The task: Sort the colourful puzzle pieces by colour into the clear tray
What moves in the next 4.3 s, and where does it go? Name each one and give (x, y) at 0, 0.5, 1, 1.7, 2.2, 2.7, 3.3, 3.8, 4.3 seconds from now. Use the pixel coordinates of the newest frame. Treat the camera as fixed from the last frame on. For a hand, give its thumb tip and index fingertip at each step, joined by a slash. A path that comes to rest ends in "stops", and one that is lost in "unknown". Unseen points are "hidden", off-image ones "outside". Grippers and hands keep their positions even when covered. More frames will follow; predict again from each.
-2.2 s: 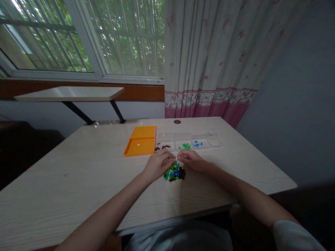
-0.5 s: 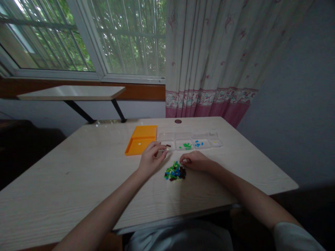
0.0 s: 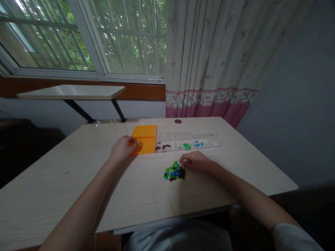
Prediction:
small green puzzle piece: hidden hidden hidden (175, 163) (175, 161) (182, 152) (184, 150) (188, 145) hidden
left hand: (138, 143)/(136, 143) (138, 147)/(136, 147) (163, 153)/(164, 154) (173, 163)/(174, 163) (173, 161)/(174, 162) (173, 161)/(176, 158) (174, 162)/(176, 163) (171, 161)/(175, 163) (172, 158)/(172, 157)
right hand: (184, 162)/(181, 162) (185, 162)/(182, 162) (181, 161)/(179, 161) (178, 162)/(177, 162) (177, 162)/(177, 160) (183, 153)/(182, 153) (185, 151)/(185, 150) (189, 145)/(189, 146) (186, 148)/(185, 147)

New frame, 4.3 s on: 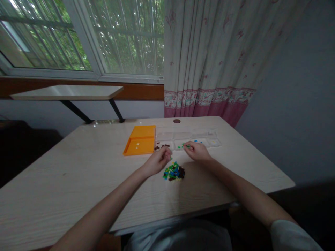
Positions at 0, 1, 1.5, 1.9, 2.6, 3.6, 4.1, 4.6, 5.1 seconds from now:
small green puzzle piece: (171, 156) (183, 151) (187, 146) (187, 144) hidden hidden hidden hidden hidden
small yellow puzzle piece: hidden hidden hidden hidden (175, 157) (184, 147) (185, 146) (185, 146) (210, 137)
left hand: (171, 158)/(171, 157) (171, 162)/(174, 162) (172, 163)/(174, 164) (172, 162)/(173, 163) (174, 157)/(173, 158) (173, 159)/(177, 159) (172, 162)/(177, 162) (170, 162)/(175, 161) (170, 163)/(174, 163)
right hand: (185, 148)/(184, 147) (184, 151)/(183, 151) (188, 147)/(187, 146) (189, 144)/(188, 143) (177, 158)/(176, 158) (185, 148)/(184, 148) (187, 147)/(185, 146) (187, 147)/(185, 146) (212, 138)/(210, 138)

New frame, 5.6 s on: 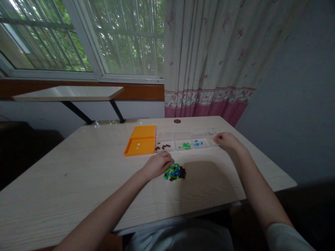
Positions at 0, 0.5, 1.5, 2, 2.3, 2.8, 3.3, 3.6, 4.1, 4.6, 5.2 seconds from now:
small blue puzzle piece: (173, 163) (175, 157) (177, 156) (192, 145) (192, 145) (201, 139) hidden hidden hidden hidden hidden
small green puzzle piece: hidden hidden hidden hidden hidden hidden (175, 165) (175, 157) (175, 156) (191, 144) (190, 144)
left hand: (171, 163)/(174, 163) (172, 157)/(174, 157) (173, 159)/(175, 158) (173, 164)/(177, 165) (174, 164)/(177, 165) (174, 164)/(176, 165) (174, 163)/(176, 165) (174, 157)/(174, 159) (175, 156)/(174, 160) (167, 162)/(176, 164) (169, 162)/(171, 163)
right hand: (216, 140)/(216, 141) (180, 157)/(179, 155) (180, 158)/(178, 156) (192, 146)/(190, 144) (191, 146)/(190, 144) (203, 139)/(201, 137) (193, 145)/(191, 144) (180, 157)/(176, 152) (178, 160)/(176, 157) (191, 146)/(190, 143) (191, 145)/(190, 142)

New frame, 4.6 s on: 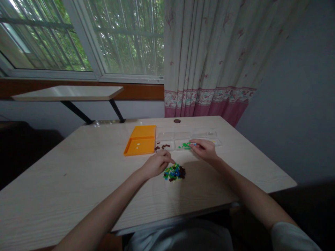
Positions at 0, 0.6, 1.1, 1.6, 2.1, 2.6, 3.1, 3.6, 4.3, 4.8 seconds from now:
small yellow puzzle piece: hidden hidden hidden (175, 160) (176, 159) (187, 146) (187, 148) (204, 140) (215, 142) hidden
left hand: (166, 162)/(175, 164) (169, 162)/(170, 163) (169, 162)/(169, 163) (172, 158)/(173, 160) (173, 159)/(174, 160) (171, 164)/(178, 163) (169, 161)/(171, 163) (169, 162)/(170, 163) (169, 162)/(170, 163) (172, 161)/(171, 162)
right hand: (191, 146)/(189, 143) (190, 145)/(189, 142) (189, 144)/(188, 143) (176, 161)/(176, 159) (177, 161)/(176, 160) (188, 147)/(188, 146) (187, 149)/(186, 149) (206, 140)/(205, 140) (216, 135)/(216, 136) (177, 163)/(175, 161)

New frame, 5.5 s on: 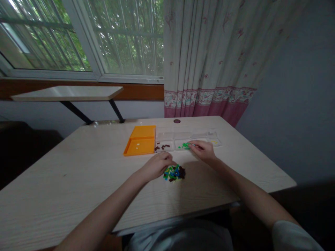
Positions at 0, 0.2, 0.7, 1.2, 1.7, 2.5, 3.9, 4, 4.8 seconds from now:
small white puzzle piece: hidden hidden hidden (172, 158) (173, 157) (175, 156) (150, 144) (145, 145) (146, 146)
left hand: (171, 164)/(176, 165) (169, 163)/(175, 164) (170, 163)/(172, 164) (171, 157)/(172, 158) (175, 157)/(174, 159) (176, 159)/(175, 157) (151, 144)/(148, 144) (146, 145)/(143, 146) (164, 157)/(167, 157)
right hand: (190, 146)/(188, 144) (189, 147)/(187, 145) (190, 144)/(188, 142) (188, 145)/(186, 144) (177, 158)/(175, 158) (177, 158)/(176, 158) (182, 167)/(175, 167) (181, 167)/(176, 167) (183, 166)/(178, 162)

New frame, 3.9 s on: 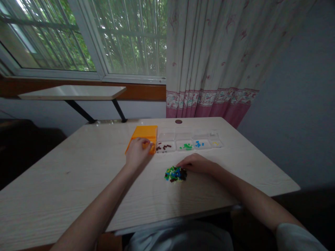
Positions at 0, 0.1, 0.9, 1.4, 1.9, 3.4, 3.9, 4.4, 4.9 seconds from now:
small green puzzle piece: hidden hidden hidden (181, 164) (178, 160) (186, 146) (189, 143) stops
left hand: (152, 144)/(150, 144) (147, 144)/(144, 145) (166, 158)/(168, 157) (169, 160)/(172, 160) (176, 162)/(177, 161) (170, 162)/(181, 164) (170, 161)/(175, 162) stops
right hand: (183, 167)/(177, 167) (182, 167)/(177, 168) (184, 167)/(179, 163) (181, 163)/(181, 164) (177, 159)/(177, 163) (187, 147)/(185, 145) (191, 146)/(189, 143) stops

